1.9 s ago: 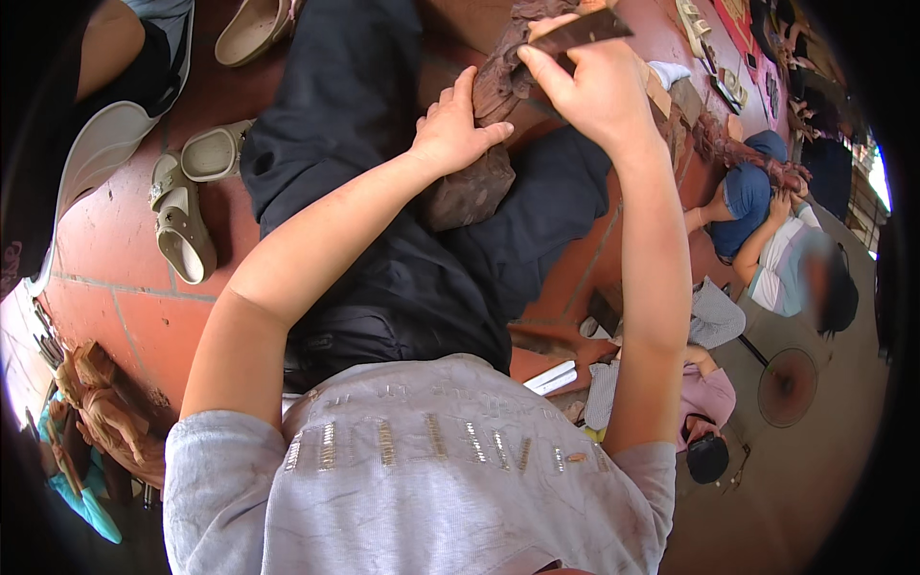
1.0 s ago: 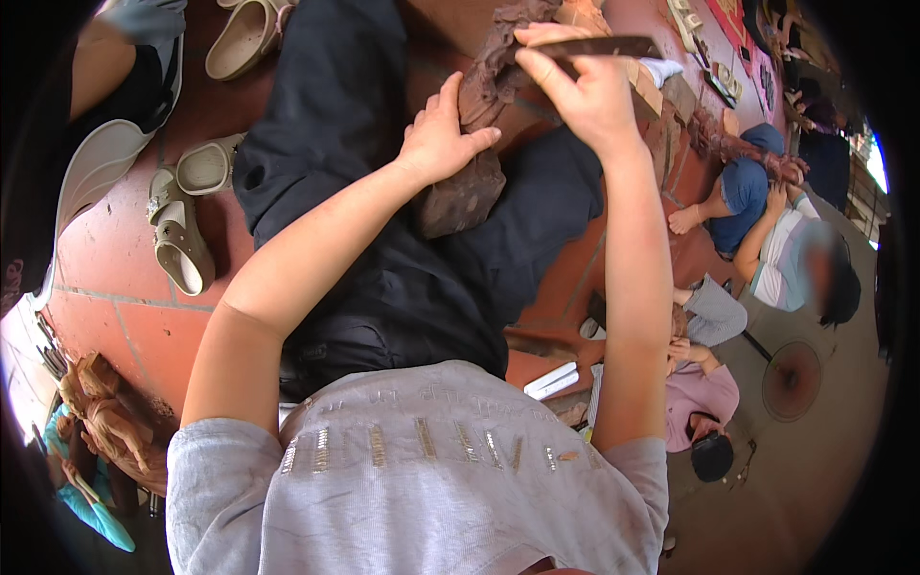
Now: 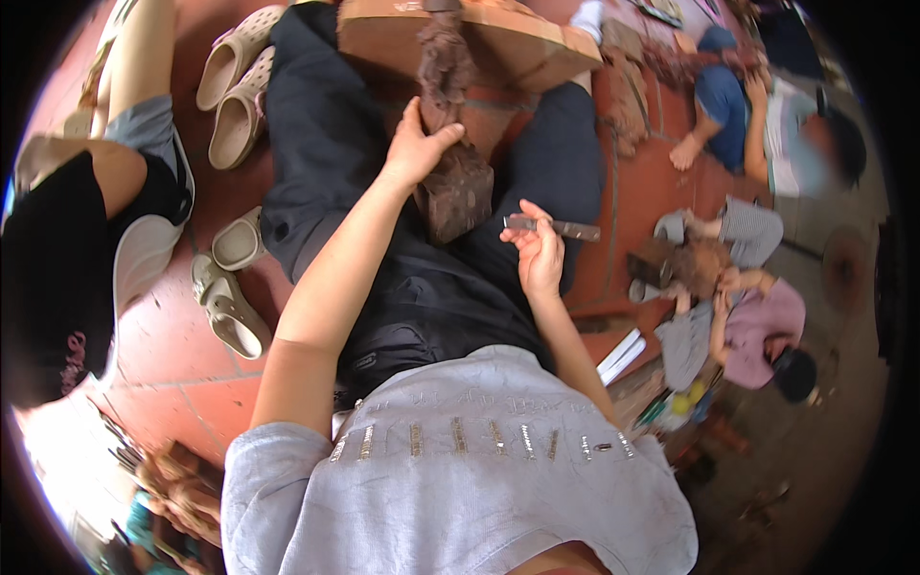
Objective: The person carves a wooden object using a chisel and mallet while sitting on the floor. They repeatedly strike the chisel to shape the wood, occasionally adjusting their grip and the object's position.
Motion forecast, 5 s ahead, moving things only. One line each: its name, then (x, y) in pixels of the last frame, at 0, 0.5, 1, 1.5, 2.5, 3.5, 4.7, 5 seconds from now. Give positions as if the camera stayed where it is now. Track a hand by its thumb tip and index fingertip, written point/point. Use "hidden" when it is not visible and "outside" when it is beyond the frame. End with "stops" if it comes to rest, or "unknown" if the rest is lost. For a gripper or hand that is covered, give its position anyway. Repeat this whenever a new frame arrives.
flat metal scraper blade: (552, 227) (551, 252) (549, 244) (551, 234) (490, 223) (456, 196) (454, 182) (452, 188)
left hand: (457, 129)/(419, 100) (445, 155)/(432, 102) (657, 481)/(686, 449) (656, 467)/(699, 440) (463, 220)/(457, 250) (457, 205)/(449, 211) (456, 196)/(457, 201) (452, 191)/(447, 195)
right hand: (545, 218)/(522, 203) (558, 238)/(511, 237) (560, 231)/(517, 229) (546, 221)/(504, 231) (466, 190)/(473, 173) (462, 188)/(454, 163) (462, 177)/(455, 150) (464, 171)/(454, 144)

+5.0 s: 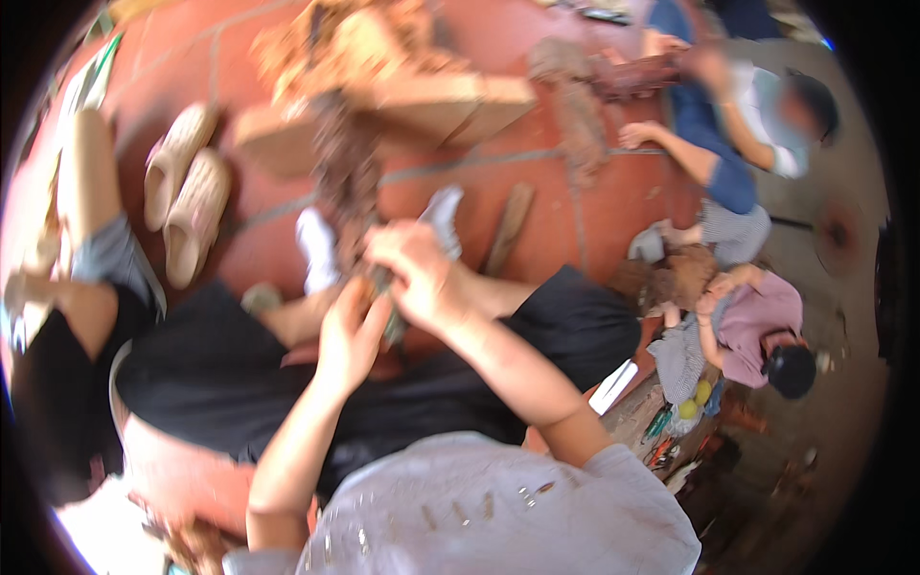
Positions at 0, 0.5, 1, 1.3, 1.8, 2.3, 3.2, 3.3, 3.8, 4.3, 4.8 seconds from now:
flat metal scraper blade: (385, 295) (387, 299) (376, 292) (371, 299) (365, 288) (355, 293) (354, 308) (353, 296) (359, 305) (367, 291) (369, 312)
left hand: (385, 298)/(383, 301) (392, 313)/(389, 317) (378, 307)/(377, 311) (372, 313)/(375, 314) (364, 300)/(369, 305) (351, 303)/(356, 311) (348, 314)/(355, 312) (347, 306)/(354, 306) (355, 317)/(362, 321) (369, 311)/(368, 308) (372, 328)/(375, 324)
right hand: (396, 272)/(375, 253) (394, 288)/(377, 269) (386, 281)/(366, 261) (380, 287)/(362, 267) (373, 272)/(356, 255) (368, 277)/(354, 259) (369, 289)/(351, 270) (366, 277)/(354, 260) (371, 292)/(358, 277) (378, 285)/(365, 270) (380, 303)/(360, 285)

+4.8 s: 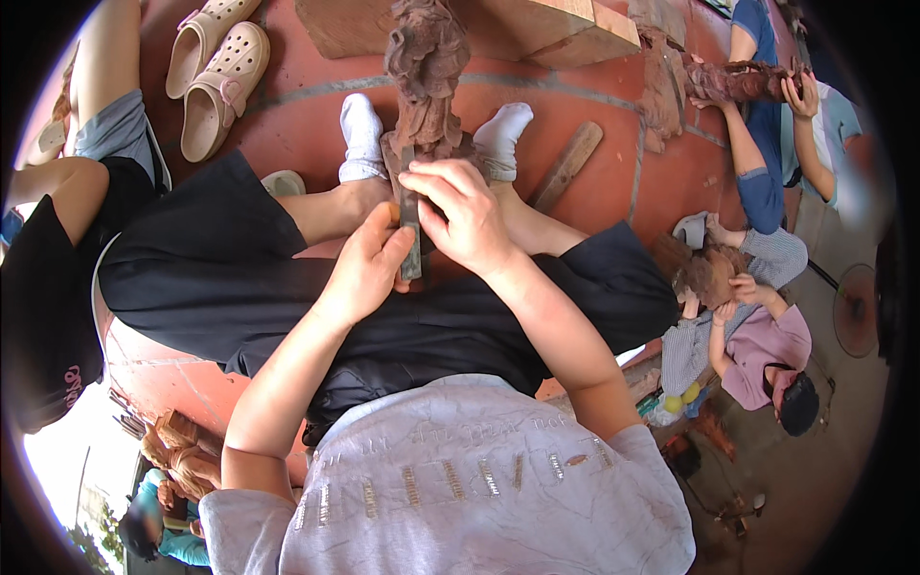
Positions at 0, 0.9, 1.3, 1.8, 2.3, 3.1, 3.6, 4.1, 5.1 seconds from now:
flat metal scraper blade: (408, 211) (416, 167) (404, 170) (392, 169) (388, 163) (409, 179) (421, 161) (426, 168) (395, 160)
left hand: (408, 231)/(412, 227) (418, 188)/(422, 185) (401, 188)/(415, 195) (385, 185)/(401, 191) (380, 181)/(396, 187) (411, 195)/(413, 200) (427, 178)/(427, 185) (434, 191)/(439, 194) (388, 179)/(408, 183)
right hand: (423, 203)/(407, 179) (435, 156)/(412, 132) (422, 162)/(407, 136) (407, 164)/(396, 139) (401, 159)/(391, 137) (422, 166)/(402, 148) (434, 145)/(414, 125) (445, 155)/(422, 137) (414, 153)/(401, 133)

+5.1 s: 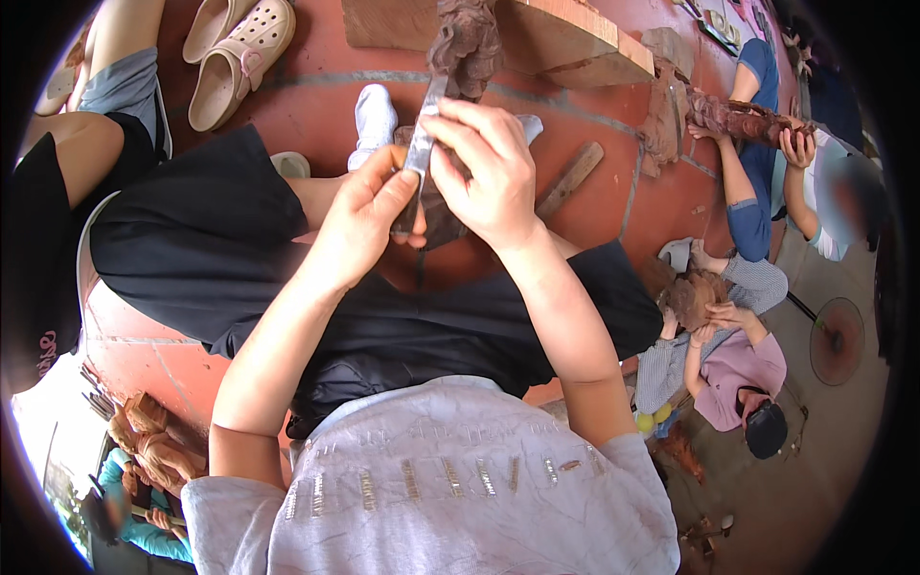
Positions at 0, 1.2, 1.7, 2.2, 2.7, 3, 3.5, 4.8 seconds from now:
flat metal scraper blade: (418, 152) (425, 138) (414, 143) (403, 117) (388, 138) (390, 141) (398, 115) (396, 127)
left hand: (409, 170)/(427, 177) (423, 158)/(432, 163) (408, 145)/(423, 152) (383, 142)/(406, 152) (370, 139)/(395, 148) (373, 143)/(396, 156) (388, 135)/(403, 148) (384, 139)/(399, 152)
right hand: (437, 148)/(430, 126) (437, 138)/(433, 113) (433, 131)/(432, 100) (415, 133)/(416, 106) (411, 132)/(408, 106) (411, 137)/(411, 115) (422, 123)/(424, 97) (418, 125)/(412, 98)

